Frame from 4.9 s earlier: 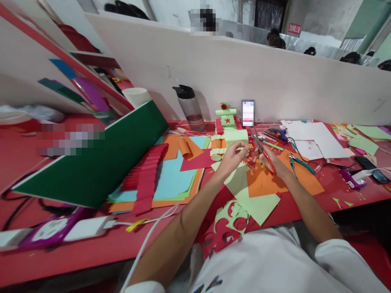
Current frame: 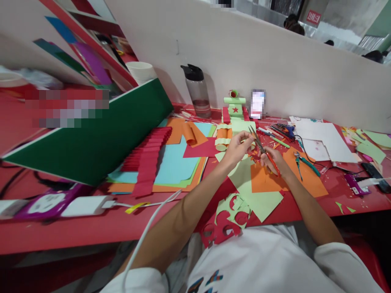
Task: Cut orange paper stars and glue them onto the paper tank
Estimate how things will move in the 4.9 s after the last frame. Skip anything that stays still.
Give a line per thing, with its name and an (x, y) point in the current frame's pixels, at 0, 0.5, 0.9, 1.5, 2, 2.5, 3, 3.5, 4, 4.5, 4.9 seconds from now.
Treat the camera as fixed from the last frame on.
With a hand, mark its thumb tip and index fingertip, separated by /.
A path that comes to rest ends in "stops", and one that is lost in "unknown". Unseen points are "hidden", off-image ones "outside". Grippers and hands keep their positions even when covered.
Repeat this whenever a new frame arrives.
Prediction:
scissors with red and yellow handles: (261, 149) (262, 148) (261, 148) (262, 148) (262, 150) (262, 150) (262, 149) (261, 148) (264, 145) (275, 143) (273, 143)
small orange paper star: (254, 137) (255, 137) (254, 137) (255, 137) (255, 139) (255, 139) (255, 138) (255, 138) (257, 140) (261, 152) (260, 149)
left hand: (256, 137)/(251, 141) (257, 138)/(251, 141) (257, 136)/(251, 143) (257, 137)/(252, 144) (256, 139)/(251, 145) (257, 140)/(251, 145) (258, 138)/(252, 146) (260, 138)/(252, 145) (261, 139)/(254, 146) (267, 155)/(258, 159) (262, 151)/(258, 155)
right hand: (258, 155)/(260, 157) (258, 154)/(260, 157) (260, 153)/(260, 158) (260, 154)/(260, 157) (260, 155)/(261, 158) (257, 157)/(262, 159) (258, 155)/(261, 159) (259, 153)/(260, 158) (261, 151)/(262, 156) (262, 151)/(268, 144) (261, 152)/(267, 146)

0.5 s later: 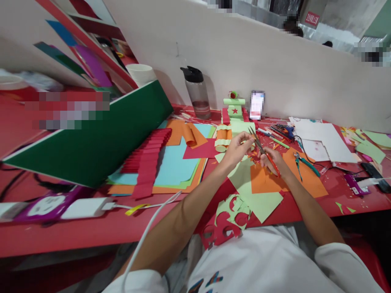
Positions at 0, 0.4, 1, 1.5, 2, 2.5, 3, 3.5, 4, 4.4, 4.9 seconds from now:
scissors with red and yellow handles: (261, 149) (261, 149) (261, 149) (262, 150) (262, 151) (262, 150) (261, 149) (263, 146) (274, 144) (272, 143) (277, 142)
small orange paper star: (254, 138) (254, 138) (254, 138) (254, 140) (254, 140) (254, 139) (255, 138) (257, 141) (260, 153) (259, 150) (262, 149)
left hand: (256, 139)/(251, 142) (256, 137)/(251, 144) (257, 138)/(251, 145) (256, 140)/(251, 146) (256, 140)/(250, 146) (258, 139)/(252, 146) (259, 139)/(252, 146) (260, 140)/(254, 147) (266, 155)/(258, 160) (262, 152)/(258, 155) (265, 151)/(260, 154)
right hand: (258, 155)/(259, 158) (260, 154)/(260, 159) (259, 155)/(259, 158) (260, 155)/(260, 159) (257, 158)/(262, 160) (258, 156)/(261, 159) (259, 154)/(260, 159) (260, 152)/(262, 156) (262, 152)/(267, 144) (261, 153)/(267, 147) (263, 150)/(270, 145)

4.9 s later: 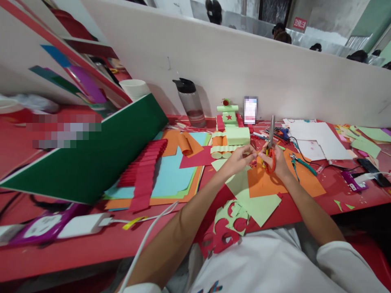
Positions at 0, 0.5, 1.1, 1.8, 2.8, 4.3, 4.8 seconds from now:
scissors with red and yellow handles: (271, 145) (257, 152) stops
small orange paper star: (257, 153) (250, 144) (247, 143) stops
left hand: (259, 154)/(255, 157) (248, 146)/(244, 147) (247, 144)/(244, 147) stops
right hand: (258, 154)/(264, 148) (253, 160)/(255, 158) (252, 159)/(253, 160) stops

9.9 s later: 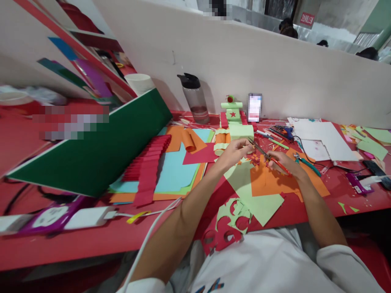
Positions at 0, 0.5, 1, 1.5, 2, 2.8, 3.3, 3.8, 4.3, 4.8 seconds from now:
scissors with red and yellow handles: (267, 156) (267, 157) (267, 156) (284, 145) (285, 155) (285, 150) stops
small orange paper star: (254, 145) (253, 145) (253, 146) (246, 148) (238, 164) hidden hidden hidden hidden hidden
left hand: (253, 148)/(249, 151) (253, 147)/(249, 151) (254, 147)/(248, 152) (249, 151)/(243, 155) (235, 167)/(231, 171) (226, 169)/(225, 171) (225, 170)/(226, 168) unknown
right hand: (264, 162)/(265, 163) (263, 162)/(266, 164) (262, 162)/(267, 164) (283, 150)/(282, 143) (289, 161)/(283, 154) (285, 145)/(283, 145) (292, 146)/(291, 146) (291, 144)/(289, 144) (287, 133)/(290, 132) (288, 132)/(291, 131)

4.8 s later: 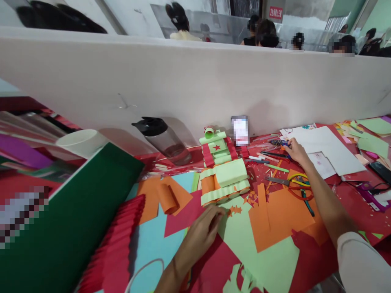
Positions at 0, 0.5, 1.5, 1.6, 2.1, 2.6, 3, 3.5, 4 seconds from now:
blue hot glue gun: (282, 143) (282, 140) (266, 167) (264, 171) (248, 183) (248, 184) (249, 182) (246, 188) (246, 189)
small orange paper star: hidden hidden (232, 194) (234, 195) (237, 200) (239, 202) (236, 197) stops
left hand: (221, 215)/(224, 218) (221, 216)/(225, 217) (232, 195)/(228, 193) (233, 195)/(230, 196) (238, 199)/(237, 204) (237, 203)/(238, 206) (236, 200)/(235, 201) (236, 196)/(235, 205) (237, 197)/(237, 205)

